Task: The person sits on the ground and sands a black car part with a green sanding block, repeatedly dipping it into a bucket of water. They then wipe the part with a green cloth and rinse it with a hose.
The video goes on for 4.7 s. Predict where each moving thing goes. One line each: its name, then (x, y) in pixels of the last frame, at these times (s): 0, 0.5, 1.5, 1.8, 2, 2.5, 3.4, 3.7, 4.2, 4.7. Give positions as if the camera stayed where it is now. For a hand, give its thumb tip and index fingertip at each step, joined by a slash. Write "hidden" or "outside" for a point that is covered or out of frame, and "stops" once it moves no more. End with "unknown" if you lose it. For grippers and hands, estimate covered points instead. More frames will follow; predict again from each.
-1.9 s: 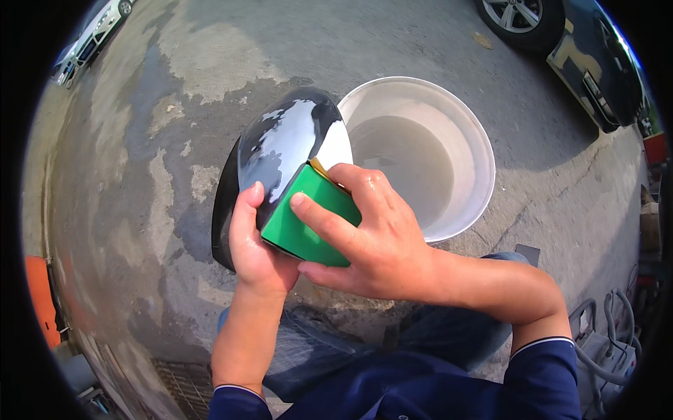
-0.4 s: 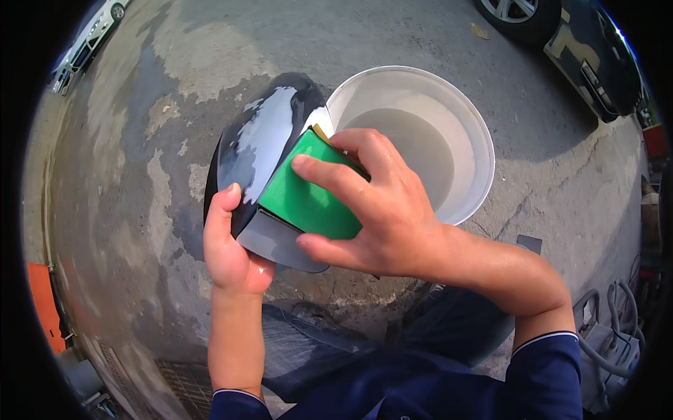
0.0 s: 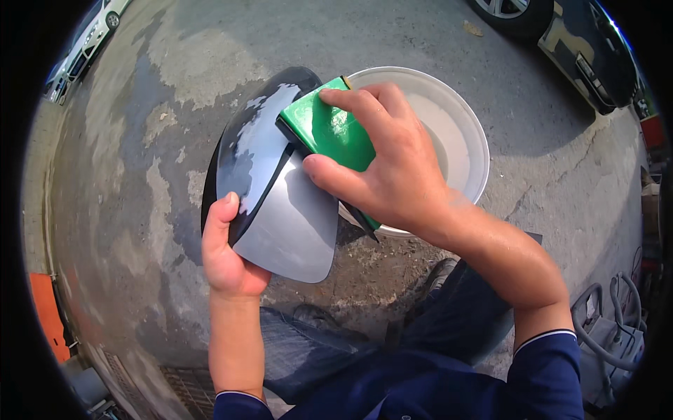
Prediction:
black and silver car mirror cover: (276, 174) (252, 167) (248, 154) (248, 156) (234, 163) (247, 155) (253, 167) (248, 169) (261, 177) (275, 170)
green sanding block with sandpaper: (334, 134) (306, 192) (295, 227) (293, 226) (327, 225) (308, 209) (304, 227) (303, 226) (302, 236) (296, 275)
left hand: (219, 194)/(262, 173) (222, 185)/(254, 167) (223, 202)/(255, 181) (225, 205)/(253, 186) (197, 194)/(238, 168) (195, 200)/(238, 170) (205, 186)/(236, 168) (200, 187)/(230, 168) (219, 189)/(252, 175) (213, 195)/(258, 176)
right hand: (320, 167)/(329, 100) (312, 236)/(287, 167) (311, 276)/(264, 231) (308, 276)/(265, 227) (331, 271)/(293, 220) (316, 254)/(279, 195) (314, 267)/(280, 215) (317, 272)/(276, 218) (313, 280)/(273, 233) (303, 303)/(267, 274)

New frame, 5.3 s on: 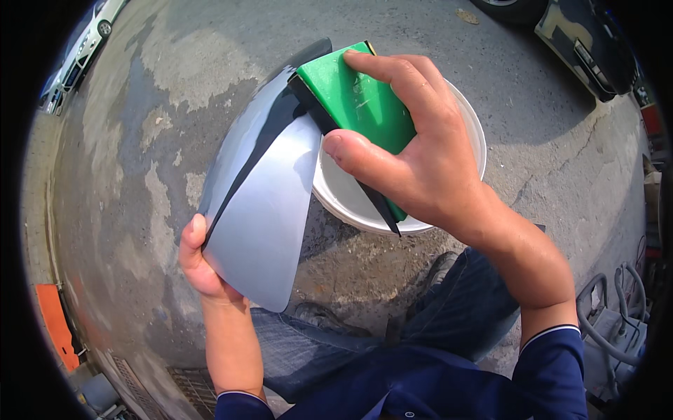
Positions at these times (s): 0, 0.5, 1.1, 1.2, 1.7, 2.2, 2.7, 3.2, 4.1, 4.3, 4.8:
black and silver car mirror cover: (263, 184) (266, 173) (258, 175) (254, 167) (227, 144) (257, 155) (262, 142) (272, 177) (270, 173) (267, 178) (258, 188)
green sanding block with sandpaper: (363, 113) (332, 122) (351, 104) (377, 97) (388, 141) (317, 114) (412, 136) (416, 147) (307, 298) (303, 320) (318, 340)
left hand: (182, 219)/(230, 187) (200, 215)/(239, 185) (191, 217)/(229, 189) (192, 209)/(231, 182) (214, 187)/(236, 165) (227, 172)/(261, 154) (225, 197)/(259, 173) (222, 198)/(256, 184) (243, 204)/(269, 187) (242, 199)/(268, 186) (197, 191)/(230, 173)
right hand: (332, 147)/(355, 61) (323, 158)/(320, 84) (335, 124)/(346, 69) (366, 110)/(374, 71) (398, 161)/(375, 133) (349, 144)/(293, 87) (431, 102)/(392, 95) (438, 116)/(388, 95) (321, 314)/(292, 248) (318, 338)/(287, 277) (338, 351)/(303, 302)

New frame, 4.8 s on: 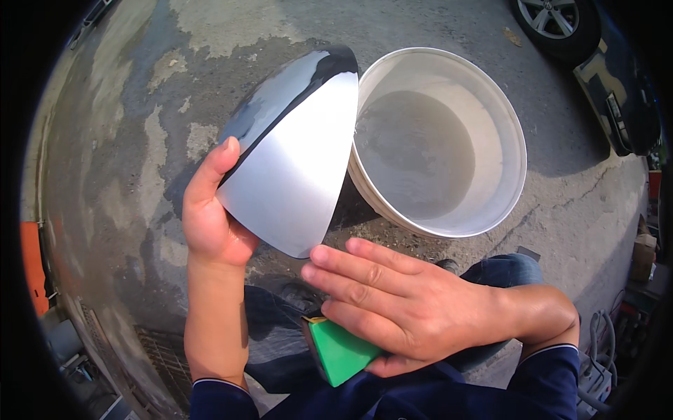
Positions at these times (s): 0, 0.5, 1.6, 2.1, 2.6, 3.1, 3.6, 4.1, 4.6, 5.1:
black and silver car mirror cover: (292, 152) (282, 127) (325, 114) (327, 113) (330, 115) (375, 138) (383, 134) (384, 130) (389, 120) (395, 88)
green sanding block with sandpaper: (345, 349) (378, 318) (490, 164) (504, 147) (507, 146) (504, 131) (477, 124) (449, 129) (445, 142) (412, 143)
left hand: (215, 141)/(261, 127) (184, 156)/(244, 131) (239, 218)/(265, 160) (233, 225)/(259, 160) (243, 225)/(269, 165) (312, 247)/(320, 223) (336, 212)/(336, 199) (311, 145)/(353, 156) (382, 197)/(370, 157) (381, 214)/(376, 167)
right hand: (364, 361)/(332, 303) (391, 343)/(353, 253) (539, 118)/(456, 103) (549, 107)/(479, 90) (547, 107)/(478, 90) (541, 101)/(488, 87) (470, 122)/(486, 74) (436, 147)/(451, 90) (427, 156)/(441, 99) (395, 167)/(410, 104)

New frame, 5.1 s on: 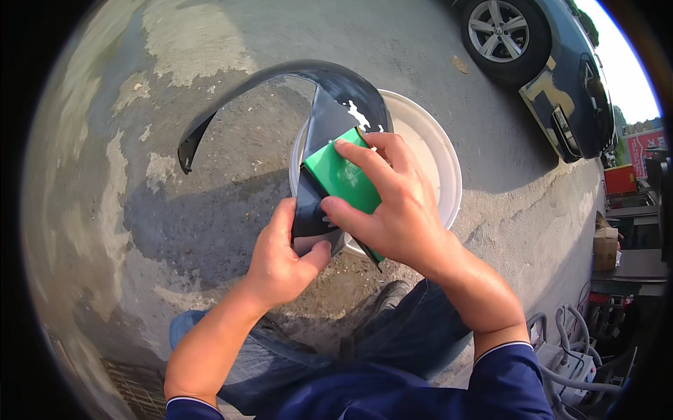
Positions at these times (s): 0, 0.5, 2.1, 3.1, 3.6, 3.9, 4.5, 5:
black and silver car mirror cover: (334, 131) (354, 138) (336, 176) (352, 126) (330, 136) (343, 143) (331, 151) (329, 135)
green sanding block with sandpaper: (347, 181) (322, 207) (349, 143) (326, 174) (347, 174) (337, 202) (335, 221) (349, 176)
left hand: (325, 242)/(318, 202) (305, 264)/(313, 232) (305, 265)/(312, 231) (320, 269)/(326, 236) (298, 250)/(301, 213) (303, 250)/(310, 215) (293, 242)/(297, 209) (305, 241)/(307, 208)
right hand: (333, 202)/(345, 148) (310, 247)/(312, 175) (338, 148)/(348, 111) (303, 207)/(321, 145) (327, 202)/(346, 145) (321, 234)/(341, 174) (321, 255)/(327, 197) (338, 198)/(353, 150)

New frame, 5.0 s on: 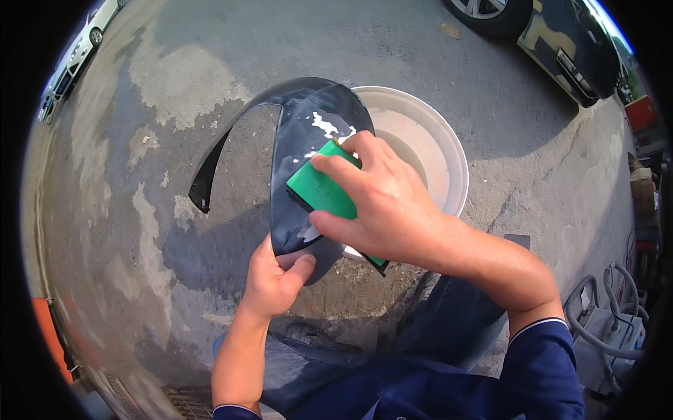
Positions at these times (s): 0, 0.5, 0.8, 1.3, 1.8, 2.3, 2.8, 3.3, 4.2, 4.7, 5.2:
black and silver car mirror cover: (311, 149) (310, 182) (312, 190) (319, 140) (278, 171) (282, 174) (305, 178) (307, 174) (328, 169) (333, 189) (322, 170)
green sanding block with sandpaper: (331, 189) (302, 133) (290, 136) (275, 197) (394, 174) (401, 125) (329, 153) (344, 205) (333, 228) (348, 136) (355, 200)
left hand: (311, 256)/(308, 223) (311, 252)/(308, 222) (316, 261)/(312, 230) (303, 266)/(299, 236) (263, 247)/(262, 219) (267, 236)/(271, 211) (304, 232)/(309, 216) (282, 197)/(294, 187) (260, 206)/(317, 193) (284, 196)/(321, 188) (283, 205)/(301, 211)
right hand: (326, 212)/(328, 163) (288, 154)/(300, 124) (278, 155)/(290, 125) (269, 217)/(271, 176) (369, 179)/(376, 152) (412, 143)/(385, 105) (334, 175)/(315, 124) (345, 226)/(331, 176) (326, 255)/(321, 206) (335, 145)/(357, 116) (342, 221)/(359, 182)

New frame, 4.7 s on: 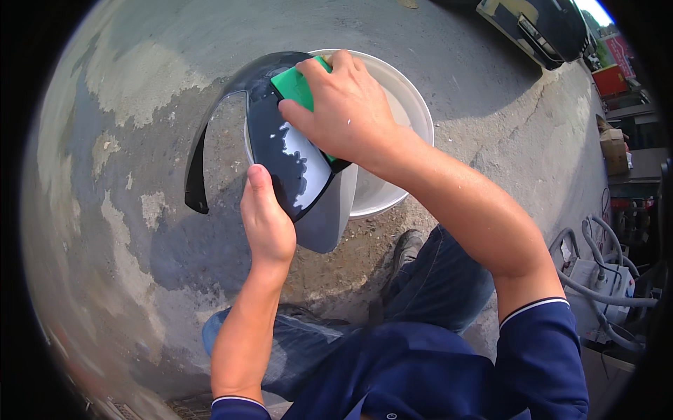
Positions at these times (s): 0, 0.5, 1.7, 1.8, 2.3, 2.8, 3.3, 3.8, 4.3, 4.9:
black and silver car mirror cover: (294, 152) (282, 136) (292, 153) (282, 152) (284, 157) (291, 113) (290, 150) (284, 147) (286, 135) (277, 137)
green sanding block with sandpaper: (305, 97) (318, 157) (321, 84) (308, 117) (297, 111) (262, 160) (302, 94) (317, 130) (297, 195) (278, 194)
left hand: (245, 164)/(282, 154) (245, 176)/(264, 181) (248, 182)/(264, 182) (239, 179)/(261, 190) (225, 173)/(269, 169) (205, 188)/(259, 168) (210, 182)/(265, 169) (213, 178)/(269, 172) (210, 182)/(259, 171) (205, 184)/(252, 174)
right hand: (292, 107)/(313, 77) (307, 181)/(320, 138) (304, 94)/(323, 69) (297, 138)/(314, 100) (287, 123)/(303, 93) (250, 191)/(256, 140) (289, 108)/(308, 77) (310, 152)/(315, 105) (297, 214)/(290, 167) (279, 225)/(267, 174)

